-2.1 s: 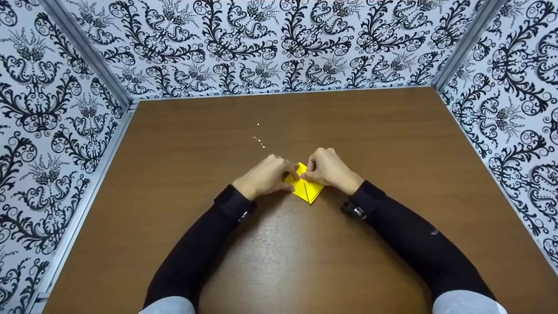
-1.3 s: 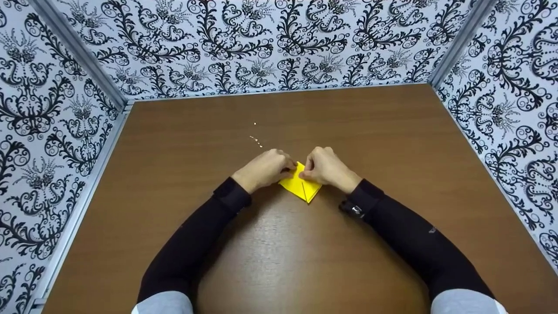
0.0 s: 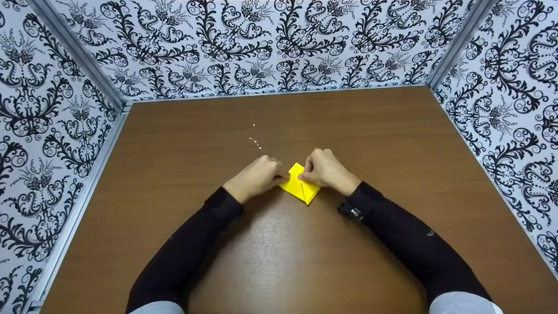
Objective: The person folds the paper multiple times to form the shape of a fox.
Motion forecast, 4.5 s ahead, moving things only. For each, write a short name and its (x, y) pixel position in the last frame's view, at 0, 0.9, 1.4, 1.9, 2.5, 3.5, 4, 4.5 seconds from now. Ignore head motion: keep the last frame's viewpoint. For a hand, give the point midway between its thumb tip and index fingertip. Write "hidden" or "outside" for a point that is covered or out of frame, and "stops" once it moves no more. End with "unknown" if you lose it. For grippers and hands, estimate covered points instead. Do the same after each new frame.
left hand: (288, 183) (280, 191) (278, 194) (277, 197) (277, 196) (304, 206) stops

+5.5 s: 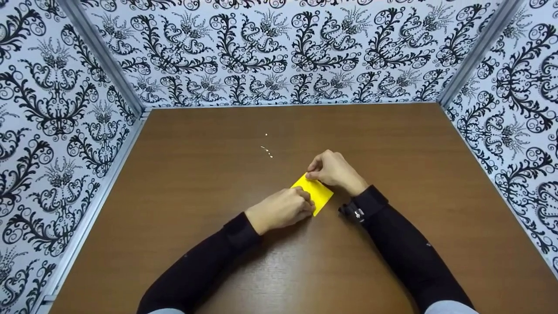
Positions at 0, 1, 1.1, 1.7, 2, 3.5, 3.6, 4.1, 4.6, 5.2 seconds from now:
yellow origami paper: (311, 193) (311, 192) (310, 193) (311, 191) (310, 189) (307, 157) (307, 156) (301, 153) (298, 166) (297, 175)
left hand: (313, 217) (313, 217) (312, 217) (314, 216) (315, 213) (278, 162) (277, 161) (271, 159) stops
right hand: (308, 176) (308, 174) (308, 174) (309, 172) (311, 169) (315, 145) (314, 144) (310, 150) (306, 176) (303, 194)

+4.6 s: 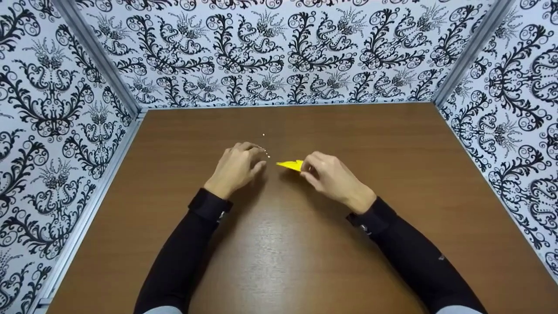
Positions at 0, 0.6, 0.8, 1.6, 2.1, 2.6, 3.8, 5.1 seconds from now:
left hand: (266, 159) (266, 160) (266, 161) (283, 166) (292, 178) (294, 190) (296, 190) (274, 177)
right hand: (303, 175) (300, 193) (300, 192) (306, 181) stops

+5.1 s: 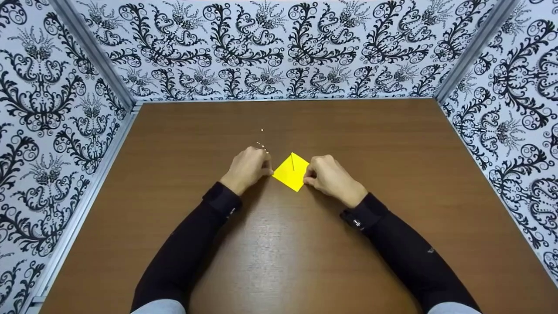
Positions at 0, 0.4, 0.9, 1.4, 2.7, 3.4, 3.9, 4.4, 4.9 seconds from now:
left hand: (272, 174) (273, 174) (282, 175) (289, 189) stops
right hand: (305, 183) (305, 183) (305, 183) (306, 183) (301, 186) (299, 189) (307, 182) (313, 175) (324, 168)

